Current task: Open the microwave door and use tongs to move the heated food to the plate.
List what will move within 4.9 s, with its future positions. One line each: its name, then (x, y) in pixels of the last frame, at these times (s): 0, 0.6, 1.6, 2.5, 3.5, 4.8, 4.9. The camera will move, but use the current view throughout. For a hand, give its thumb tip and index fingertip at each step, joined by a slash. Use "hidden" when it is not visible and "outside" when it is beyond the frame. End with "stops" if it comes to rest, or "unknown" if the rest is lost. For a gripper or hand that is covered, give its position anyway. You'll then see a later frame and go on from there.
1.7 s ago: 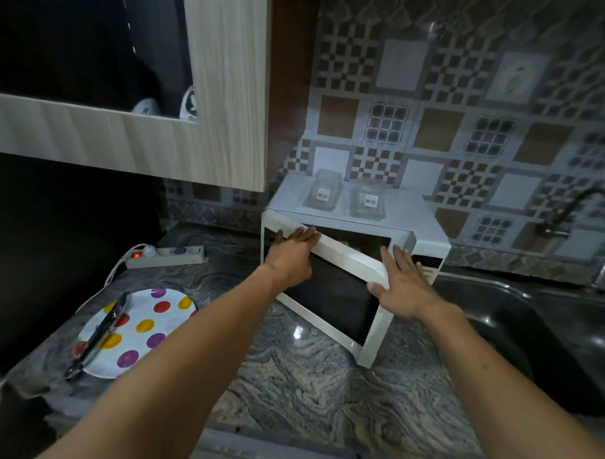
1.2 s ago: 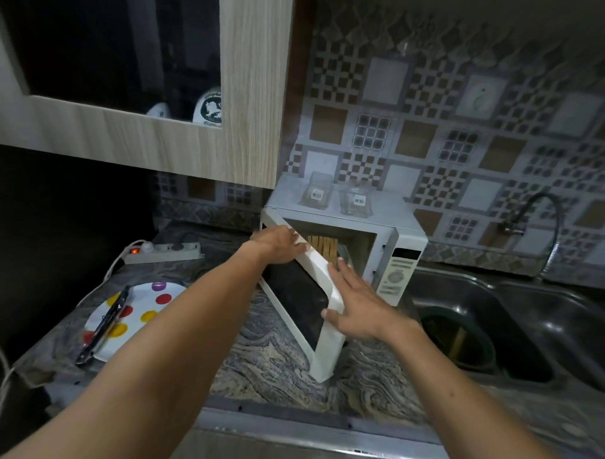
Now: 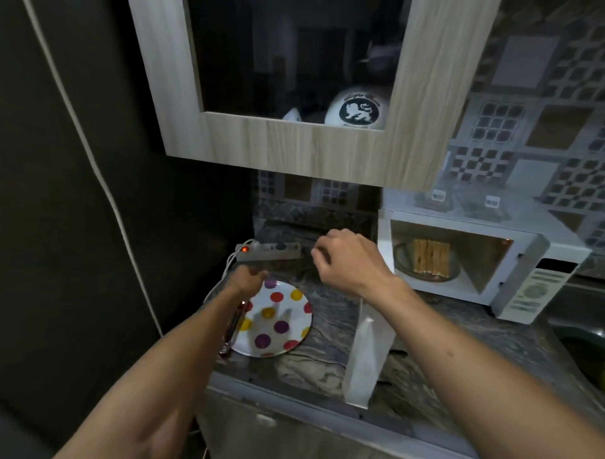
polka-dot plate: (269, 318) (263, 314) (264, 355) outside (492, 387) (457, 350) (457, 350)
metal tongs: (233, 328) (233, 328) (229, 359) outside (453, 384) (436, 372) (442, 359)
left hand: (266, 273)/(266, 281) (232, 301)/(226, 304) (218, 340)/(215, 343) outside (424, 356)/(420, 357) (423, 335)/(401, 330) (428, 328)/(416, 333)
right hand: (314, 247)/(315, 249) (309, 317)/(316, 318) (317, 367)/(313, 370) outside (564, 419)/(561, 427) (431, 377)/(445, 384) (439, 374)/(452, 377)

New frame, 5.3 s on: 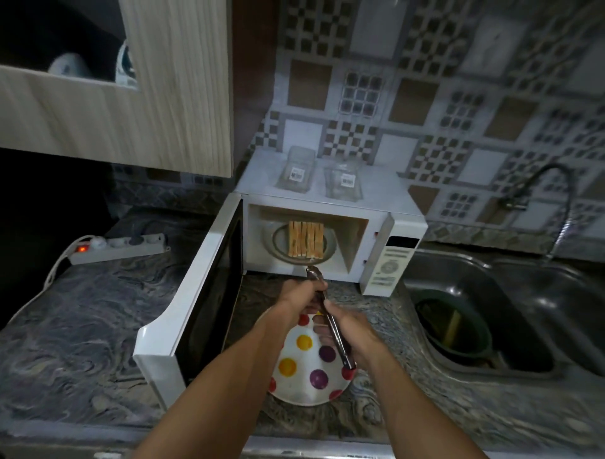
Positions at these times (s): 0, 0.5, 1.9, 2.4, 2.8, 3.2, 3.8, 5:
metal tongs: (332, 320) (329, 311) (328, 258) (327, 252) (339, 260) (345, 319) (343, 335) (318, 252)
toasted sandwich piece: (319, 240) (319, 240) (319, 240) (324, 235) (330, 238) (321, 290) (323, 314) (324, 315)
left hand: (327, 288)/(324, 293) (318, 281)/(319, 288) (258, 326)/(252, 318) (252, 326)/(248, 314) (248, 325)/(246, 313) stops
right hand: (324, 301)/(316, 313) (337, 310)/(329, 329) (325, 267)/(339, 274) (324, 262)/(333, 268) (343, 274)/(352, 280) (354, 334)/(360, 329) (353, 357)/(364, 346) (319, 264)/(330, 268)

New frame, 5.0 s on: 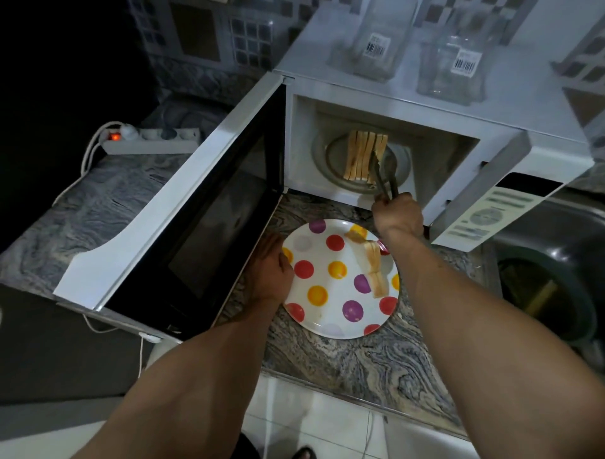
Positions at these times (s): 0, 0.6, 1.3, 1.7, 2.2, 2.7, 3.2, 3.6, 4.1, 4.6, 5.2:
metal tongs: (383, 180) (406, 187) (364, 284) (378, 304) (358, 292) (368, 290) (384, 181) (376, 174) (375, 173) (374, 189) (368, 295)
toasted sandwich piece: (378, 156) (399, 150) (342, 250) (357, 261) (365, 270) stops
toasted sandwich piece: (365, 156) (365, 156) (365, 156) (365, 156) (365, 156) (365, 156) (365, 156) (365, 156) (370, 151) (361, 150) (336, 252)
right hand: (381, 196)/(395, 204) (404, 205)/(411, 216) (375, 311)/(386, 305) (387, 328)/(397, 317) (369, 324)/(384, 304) (380, 315)/(390, 304) (383, 202)/(396, 213) (369, 192)/(386, 199) (369, 189)/(379, 196) (378, 209)/(387, 217) (380, 316)/(389, 304)

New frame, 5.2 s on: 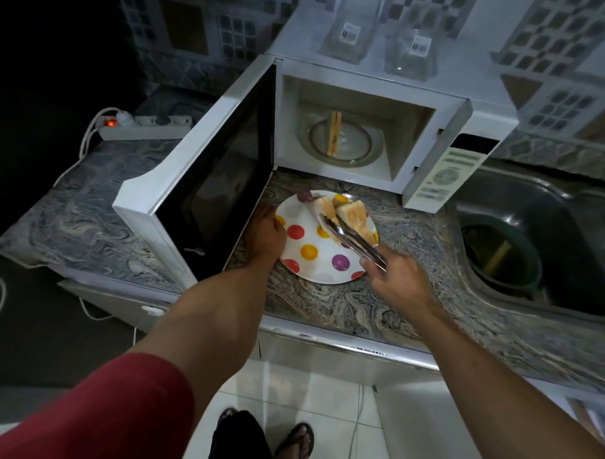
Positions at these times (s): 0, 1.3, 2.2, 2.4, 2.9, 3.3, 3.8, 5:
metal tongs: (353, 242) (333, 234) (341, 146) (342, 143) (333, 165) (334, 231) (352, 256) (326, 241)
toasted sandwich piece: (324, 211) (341, 227) stops
toasted sandwich piece: (334, 133) (334, 133) (334, 133) (336, 125) (316, 137) (311, 201) (327, 223) (331, 227)
right hand: (364, 257)/(371, 250) (343, 252)/(354, 250) (338, 161)/(349, 168) (337, 161)/(347, 165) (339, 180)/(350, 187) (343, 245)/(352, 242) (361, 272)/(368, 262) (335, 261)/(344, 256)

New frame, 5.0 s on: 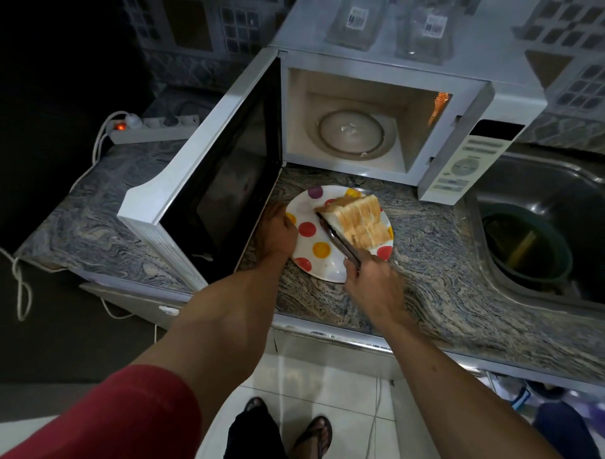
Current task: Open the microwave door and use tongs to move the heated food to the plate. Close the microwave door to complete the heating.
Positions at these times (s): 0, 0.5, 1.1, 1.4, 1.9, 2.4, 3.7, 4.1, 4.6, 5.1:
polka-dot plate: (337, 233) (337, 233) (337, 233) (337, 233) (337, 233) (339, 235) (326, 290) (265, 367) (137, 383) (92, 311)
metal tongs: (338, 239) (341, 229) (322, 231) (304, 234) (311, 229) (318, 242) (300, 307) (231, 402) (75, 435) (25, 346)
toasted sandwich piece: (377, 220) (377, 220) (377, 220) (377, 220) (377, 220) (381, 219) (374, 277) (313, 366) (165, 381) (103, 296)
toasted sandwich piece: (367, 222) (367, 222) (367, 222) (367, 222) (367, 222) (370, 223) (362, 283) (299, 374) (148, 392) (87, 306)
toasted sandwich piece: (356, 225) (356, 225) (356, 225) (356, 225) (356, 225) (359, 227) (349, 287) (285, 380) (132, 402) (73, 315)
toasted sandwich piece: (343, 226) (343, 226) (343, 226) (343, 226) (343, 226) (346, 232) (334, 292) (269, 383) (116, 410) (59, 324)
left hand: (285, 218)/(284, 204) (290, 196)/(297, 203) (326, 214)/(328, 223) (302, 207)/(300, 215) (313, 229)/(308, 227) (289, 227)/(278, 225) (261, 306)/(258, 299) (178, 412)/(181, 409) (6, 455)/(11, 456) outside
right hand: (348, 259)/(358, 254) (347, 246)/(352, 246) (306, 236)/(328, 230) (300, 247)/(327, 242) (319, 256)/(327, 246) (399, 211)/(396, 214) (373, 261)/(383, 269) (332, 349)/(336, 339) (200, 364)/(206, 352) (137, 287)/(144, 284)

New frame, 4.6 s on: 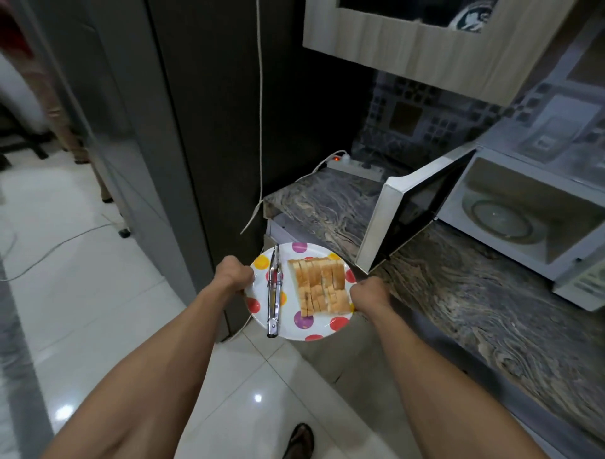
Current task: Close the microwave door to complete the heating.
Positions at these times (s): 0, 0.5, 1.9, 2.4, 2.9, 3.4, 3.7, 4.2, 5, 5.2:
white microwave door: (416, 210) (416, 210) (416, 210) (416, 210) (422, 214) (474, 225) (489, 224) (506, 218) (495, 212) (495, 212)
polka-dot plate: (300, 292) (286, 244) (328, 222) (316, 210) stops
metal tongs: (274, 291) (263, 239) (309, 201) (318, 189) (318, 189) (318, 189) (318, 189) (318, 189) hidden hidden
toasted sandwich piece: (339, 286) (316, 232) (348, 213) stops
toasted sandwich piece: (328, 286) (307, 233) (340, 209) stops
toasted sandwich piece: (317, 287) (297, 234) (333, 206) stops
toasted sandwich piece: (303, 288) (287, 235) (325, 203) (324, 203) (324, 203) (324, 203) (324, 203) (324, 203) hidden hidden
left hand: (249, 277)/(248, 280) (245, 228)/(243, 231) (299, 180)/(299, 183) (368, 163)/(397, 141) (437, 185)/(465, 174) (505, 195)/(528, 190) (529, 198)/(550, 190) (546, 202)/(571, 187) outside/(582, 255) outside/(580, 255)
right hand: (355, 292)/(355, 292) (331, 237)/(330, 240) (360, 213)/(360, 220) (367, 159)/(385, 149) (423, 201)/(466, 197) (520, 239)/(579, 228) (561, 240)/outside outside outside outside

